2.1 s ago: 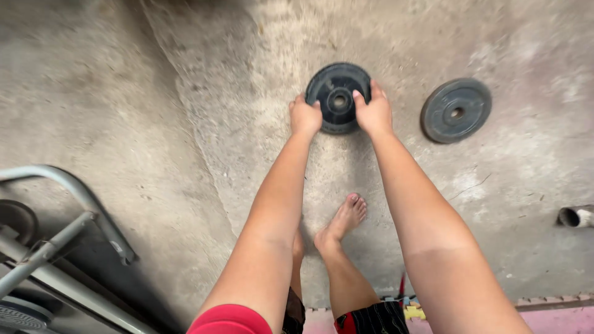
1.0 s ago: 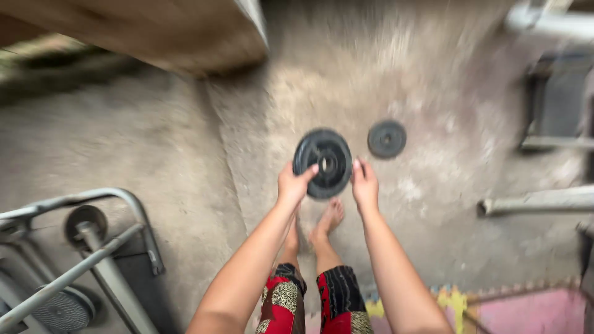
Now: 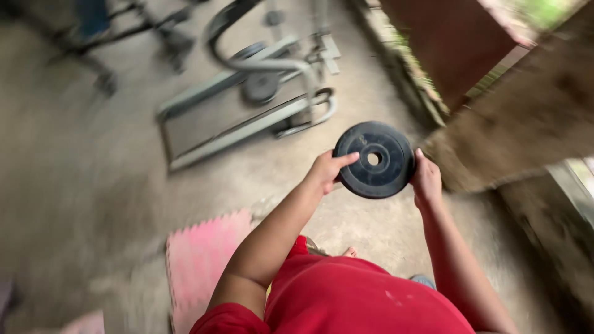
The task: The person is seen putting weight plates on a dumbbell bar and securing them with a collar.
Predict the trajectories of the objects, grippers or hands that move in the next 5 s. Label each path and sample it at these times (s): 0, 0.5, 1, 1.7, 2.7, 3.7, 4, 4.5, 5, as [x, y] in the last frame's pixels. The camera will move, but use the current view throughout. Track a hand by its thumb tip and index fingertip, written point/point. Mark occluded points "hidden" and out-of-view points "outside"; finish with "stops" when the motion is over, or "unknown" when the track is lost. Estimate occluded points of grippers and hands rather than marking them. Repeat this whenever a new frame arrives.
black weight plate: [373, 160] [217, 171] [115, 162] outside outside outside outside outside outside
left hand: [356, 156]/[356, 153] [192, 176]/[202, 173] [71, 174]/[103, 172] outside outside outside outside outside outside
right hand: [421, 150]/[406, 163] [250, 135]/[251, 155] [136, 117]/[143, 136] outside/[3, 112] outside outside outside outside outside

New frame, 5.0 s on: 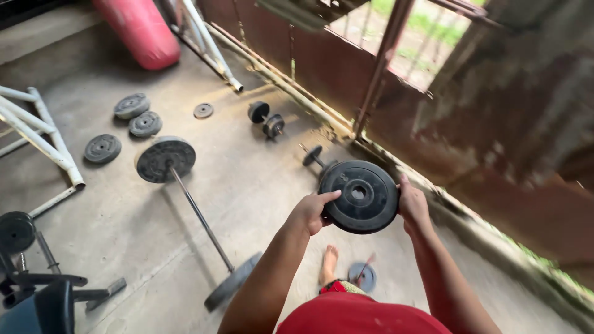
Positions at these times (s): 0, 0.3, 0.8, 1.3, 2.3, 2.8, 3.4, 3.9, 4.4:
black weight plate: [358, 195] [319, 131] [269, 94] [268, 112] [290, 133] [292, 131] [299, 137] [293, 130] [275, 146]
adjustable dumbbell with threaded bar: [321, 163] [321, 163] [321, 163] [321, 163] [318, 175] stops
chrome star collar: hidden hidden hidden [289, 107] [299, 145] [300, 144] [300, 144] [300, 144] [299, 148]
left hand: [337, 191]/[335, 190] [303, 132]/[305, 134] [270, 101]/[264, 104] [268, 120]/[264, 122] [290, 139]/[287, 136] [291, 138]/[290, 134] [299, 142]/[298, 141] [292, 136]/[290, 134] [271, 148]/[265, 151]
right hand: [405, 175]/[390, 192] [354, 115]/[347, 136] [310, 89]/[310, 98] [312, 106]/[311, 112] [302, 142]/[307, 139] [300, 146]/[304, 140] stops

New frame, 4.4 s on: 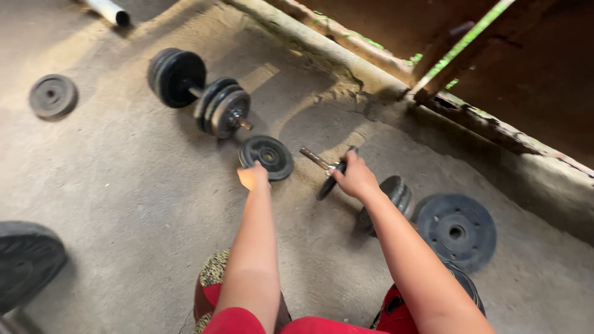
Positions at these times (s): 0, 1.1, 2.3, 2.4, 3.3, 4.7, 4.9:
black weight plate: [266, 158] [280, 167] stops
adjustable dumbbell with threaded bar: [361, 190] [370, 189] [369, 188] [369, 188] [369, 187] stops
chrome star collar: [331, 170] [331, 165] [334, 166] [334, 166] [332, 164] [331, 158] [330, 156]
left hand: [258, 160]/[247, 167] [338, 158]/[334, 162] [315, 137]/[317, 165] [315, 136]/[321, 159] [310, 137]/[319, 157] [321, 139]/[327, 152] [307, 139]/[320, 160]
right hand: [332, 171]/[345, 157] [332, 166]/[347, 148] [334, 167]/[347, 149] [333, 167]/[346, 149] [334, 166]/[346, 147] [334, 162]/[350, 146] [336, 162]/[352, 145]

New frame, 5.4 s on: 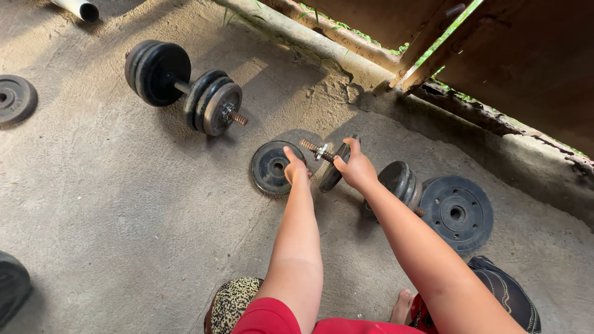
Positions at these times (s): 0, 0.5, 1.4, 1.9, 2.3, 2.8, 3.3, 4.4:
chrome star collar: [320, 152] [320, 151] [317, 150] [316, 149] [315, 151] [310, 149] [307, 148] [304, 144]
left hand: [284, 146]/[304, 164] [281, 144]/[302, 159] [281, 147]/[306, 160] [276, 149]/[299, 158] [286, 137]/[306, 141] [282, 136]/[304, 140] [281, 137]/[301, 141] [279, 140]/[297, 148]

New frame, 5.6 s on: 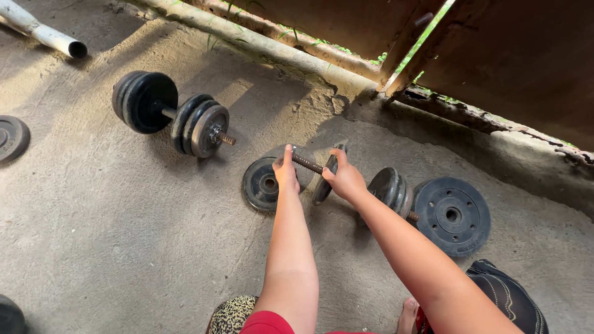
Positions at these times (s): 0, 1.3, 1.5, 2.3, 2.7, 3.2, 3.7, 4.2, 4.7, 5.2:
black weight plate: [269, 184] [269, 184] [269, 184] [272, 186] [272, 181] [284, 151] [296, 152] [320, 166] [322, 174] [317, 174]
chrome star collar: [290, 155] [300, 198] [297, 206] [297, 206] [297, 206] [297, 206] [297, 206] [297, 206] hidden hidden
left hand: [285, 147]/[287, 157] [298, 205]/[297, 192] [309, 208]/[295, 192] [263, 194]/[246, 215] [262, 180]/[244, 191] [283, 153]/[268, 153] [298, 157]/[284, 155] [322, 167]/[312, 165] [309, 151]/[313, 158] [321, 118]/[320, 115]
right hand: [325, 170]/[335, 151] [320, 171]/[330, 153] [321, 173]/[332, 154] [324, 174]/[334, 156] [326, 176]/[334, 157] [326, 174]/[335, 155] [326, 174]/[334, 155] [328, 166]/[337, 148] [325, 169]/[338, 149] [351, 126]/[379, 113]

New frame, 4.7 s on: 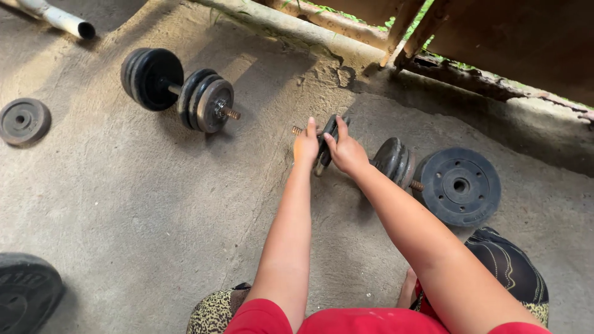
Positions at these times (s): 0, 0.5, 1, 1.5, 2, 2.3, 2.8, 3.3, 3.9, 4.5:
adjustable dumbbell with threaded bar: [363, 157] [349, 152] [349, 152] [349, 152] [349, 152] [349, 152] hidden hidden hidden hidden
left hand: [312, 119]/[317, 128] [319, 80]/[320, 79] [377, 26]/[359, 22] outside unknown
right hand: [327, 135]/[341, 116] [349, 87]/[380, 74] [447, 38]/[466, 26] unknown

